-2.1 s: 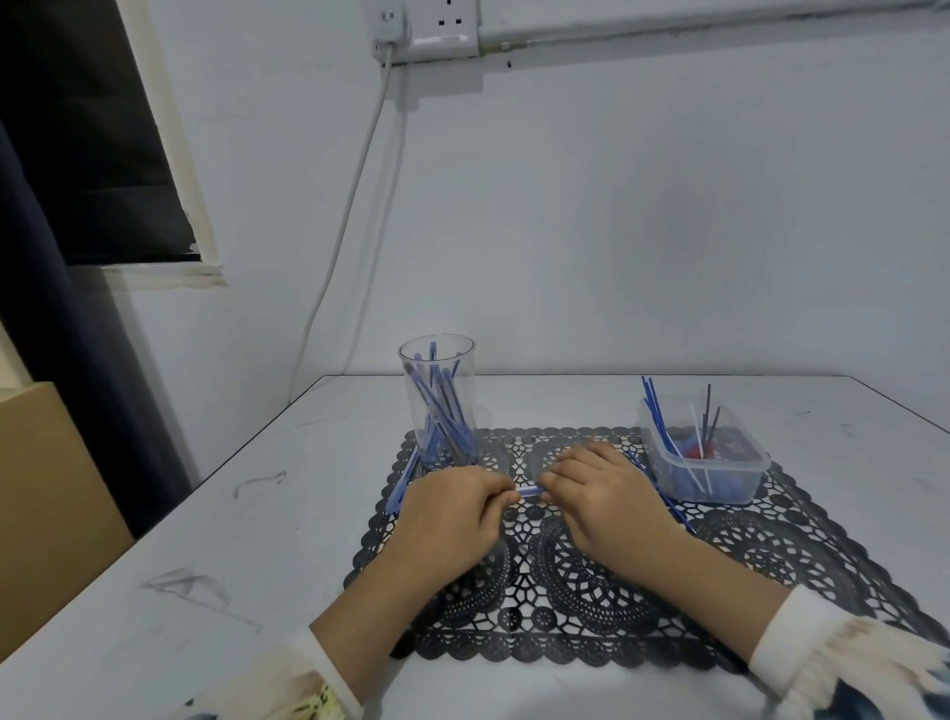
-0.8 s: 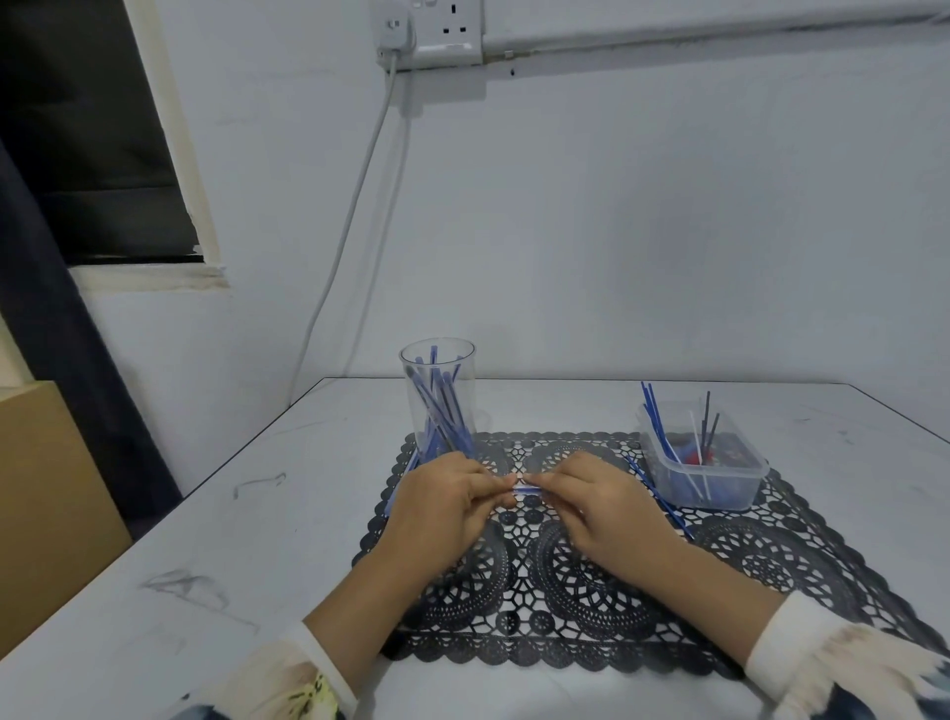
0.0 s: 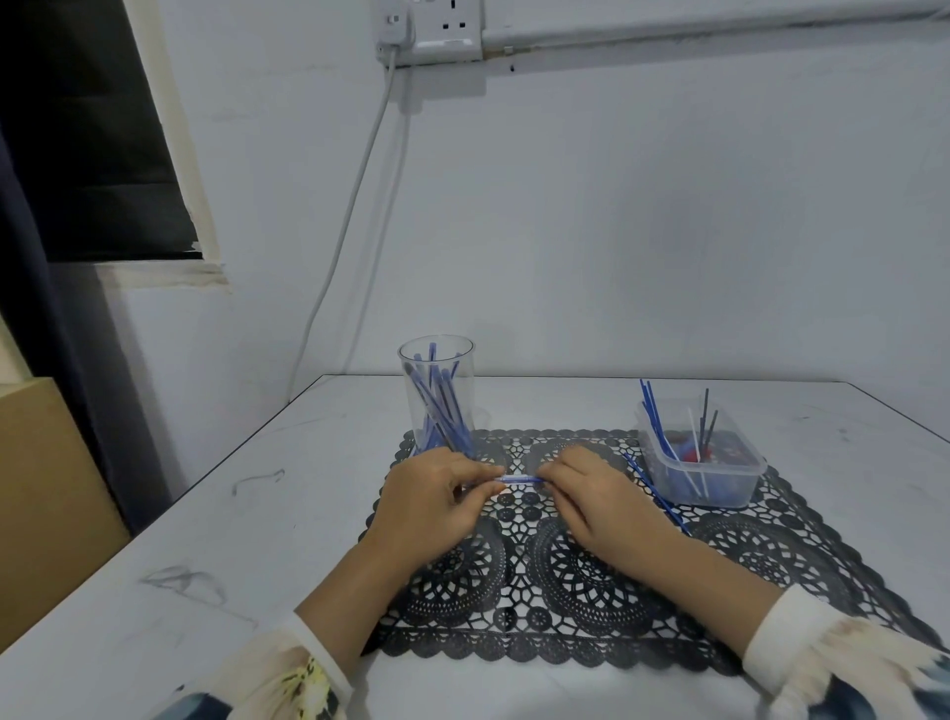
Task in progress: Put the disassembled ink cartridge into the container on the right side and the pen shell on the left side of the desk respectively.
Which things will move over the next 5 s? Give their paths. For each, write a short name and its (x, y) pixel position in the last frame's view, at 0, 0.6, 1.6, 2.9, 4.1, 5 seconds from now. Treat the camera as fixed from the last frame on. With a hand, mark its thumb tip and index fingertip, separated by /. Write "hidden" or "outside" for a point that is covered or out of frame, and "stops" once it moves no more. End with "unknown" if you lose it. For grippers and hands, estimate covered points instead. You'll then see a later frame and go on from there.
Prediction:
small blue pen tip: (537, 480) (538, 482) hidden (558, 515) stops
blue ink cartridge: hidden hidden (522, 464) (530, 474) (657, 508) (656, 494)
right hand: (543, 485)/(533, 482) (545, 487)/(528, 479) (553, 507)/(535, 504) (549, 483)/(544, 473) (623, 474)/(616, 485) (685, 430)/(661, 426)

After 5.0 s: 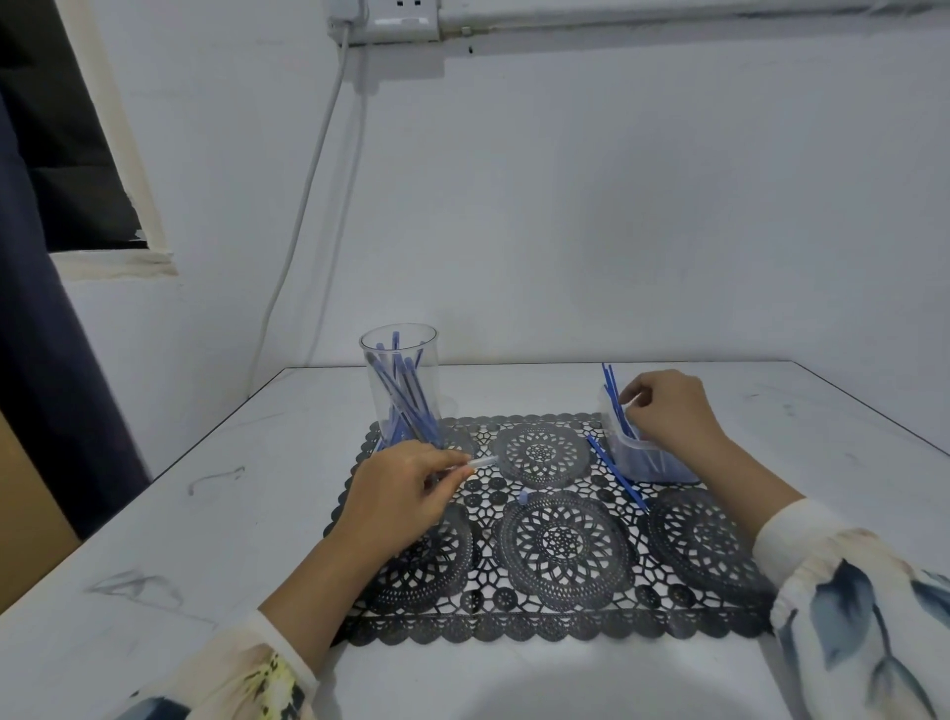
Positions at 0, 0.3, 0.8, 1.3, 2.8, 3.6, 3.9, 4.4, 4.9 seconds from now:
blue ink cartridge: hidden hidden hidden (596, 356) (555, 438) (513, 446) (499, 453) (500, 460) (500, 468)
right hand: (644, 410)/(621, 407) (635, 427)/(625, 417) (647, 420)/(621, 417) (583, 369)/(578, 355) (538, 455)/(499, 438) (521, 446)/(547, 432) (520, 456)/(527, 446) (529, 465)/(486, 422) (526, 458)/(500, 421)

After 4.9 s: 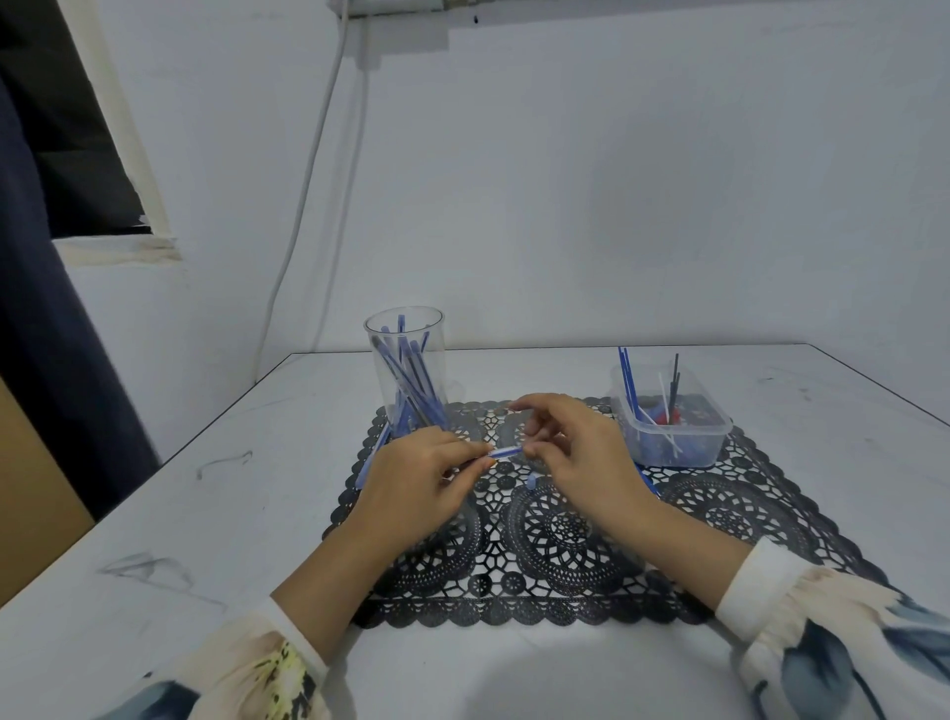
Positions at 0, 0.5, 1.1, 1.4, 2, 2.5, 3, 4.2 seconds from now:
small blue pen tip: (531, 481) (531, 481) (527, 464) (524, 455) (517, 442) stops
right hand: (534, 442)/(508, 405) (525, 445)/(515, 420) (517, 479)/(514, 471) (525, 455)/(517, 446) (523, 446)/(513, 430) (518, 447)/(507, 430) (524, 430)/(507, 431) (516, 434)/(514, 460)

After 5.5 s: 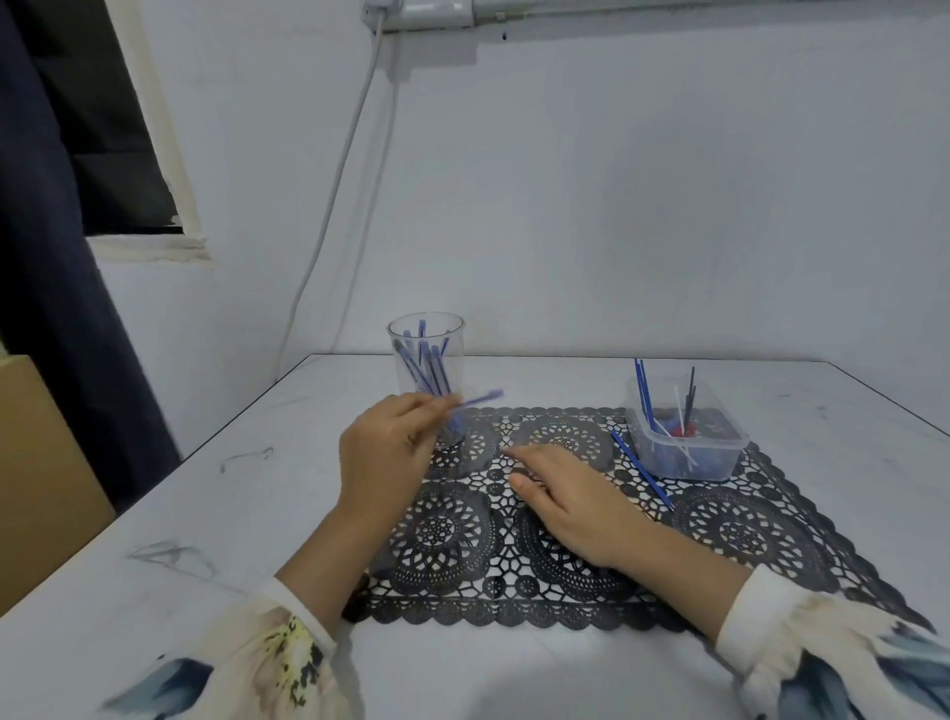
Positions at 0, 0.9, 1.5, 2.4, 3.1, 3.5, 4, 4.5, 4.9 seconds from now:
clear pen barrel: (462, 404) (385, 432) (388, 452) stops
clear pen barrel: hidden hidden hidden hidden hidden (447, 233) (475, 410) (506, 469) (501, 473)
small blue pen tip: hidden hidden hidden hidden hidden (461, 205) (502, 397) hidden hidden
left hand: (449, 414)/(459, 391) (371, 449)/(384, 443) (366, 444)/(375, 422) (403, 306)/(408, 303) (433, 316)/(415, 315) (448, 219)/(456, 197) (487, 418)/(491, 397) (507, 474)/(509, 456) (514, 483)/(517, 456)
right hand: (510, 471)/(500, 441) (499, 515)/(495, 460) (499, 516)/(495, 460) (499, 513)/(495, 458) (499, 514)/(495, 459) (500, 515)/(496, 461) (500, 512)/(496, 461) (519, 473)/(514, 444) (529, 471)/(533, 466)

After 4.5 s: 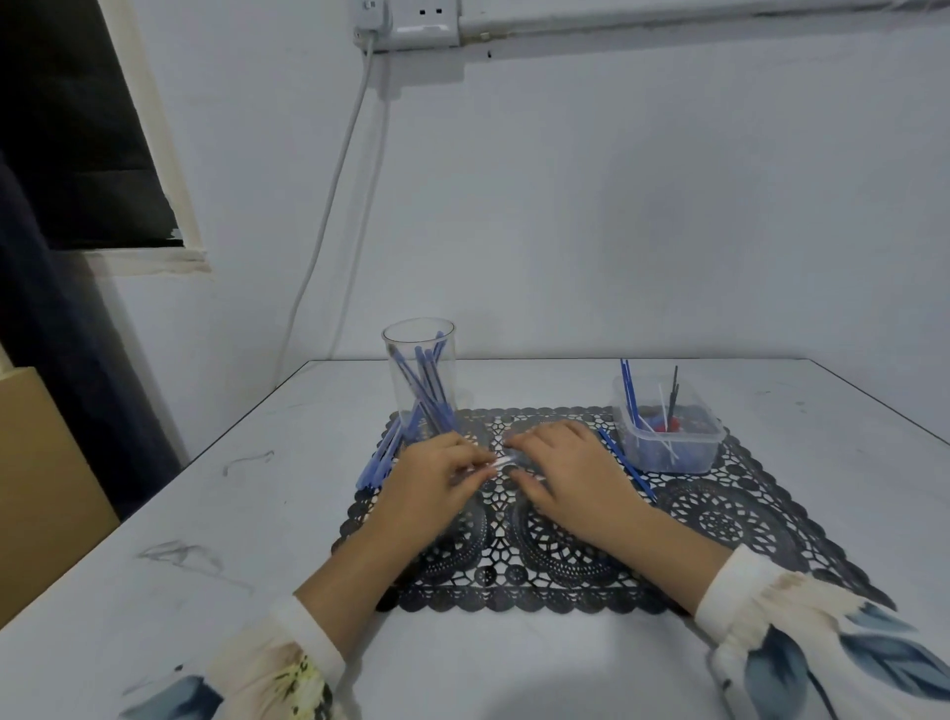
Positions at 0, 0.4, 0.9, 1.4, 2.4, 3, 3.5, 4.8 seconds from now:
left hand: (497, 469)/(498, 453) (503, 478)/(506, 452) (498, 464)/(501, 446) (490, 458)/(497, 475) (489, 457)/(494, 452) (491, 460)/(496, 468) (485, 452)/(487, 445) (481, 452)/(487, 443)
right hand: (509, 469)/(504, 442) (518, 467)/(523, 462) (529, 454)/(524, 455) (528, 461)/(513, 456) (519, 464)/(506, 455) (534, 460)/(510, 452) (533, 457)/(514, 453) (521, 448)/(511, 439)

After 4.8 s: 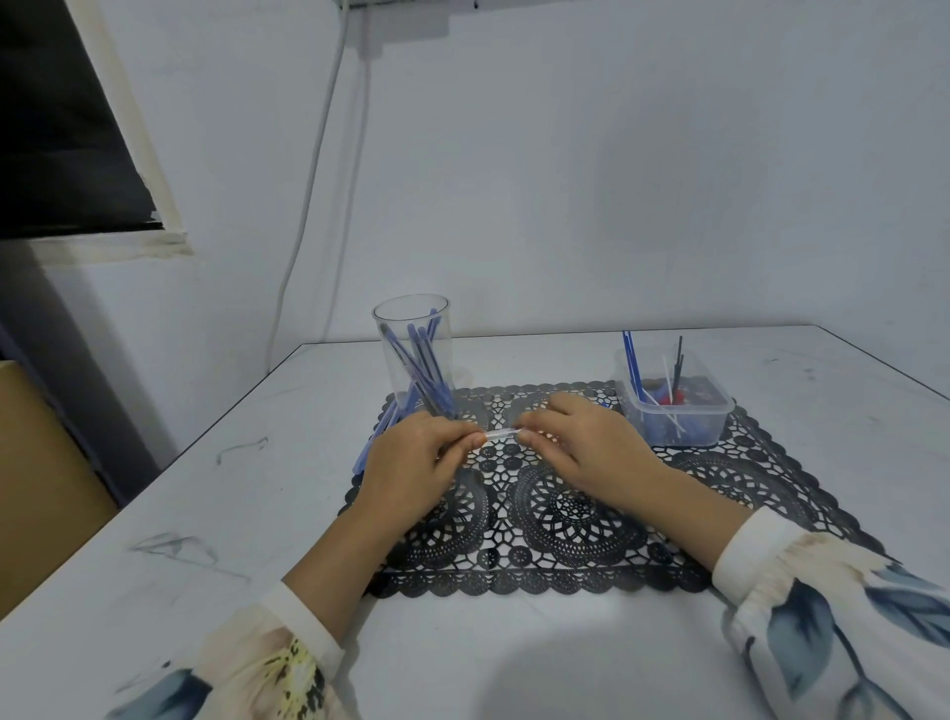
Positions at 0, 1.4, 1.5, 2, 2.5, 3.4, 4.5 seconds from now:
clear pen barrel: (491, 435) (470, 417) (471, 416) (479, 425) (484, 432) stops
clear empty ink cartridge: hidden (501, 405) (502, 404) (503, 419) (510, 428) (542, 415) hidden
left hand: (480, 432)/(486, 422) (457, 416)/(462, 411) (458, 417)/(463, 411) (470, 422)/(472, 417) (476, 425)/(480, 419) (483, 430)/(484, 421) (482, 431)/(484, 420)
right hand: (522, 426)/(511, 417) (545, 459)/(510, 449) (528, 459)/(507, 445) (536, 424)/(517, 416) (527, 439)/(508, 419) (606, 421)/(577, 404) (603, 429)/(583, 426)

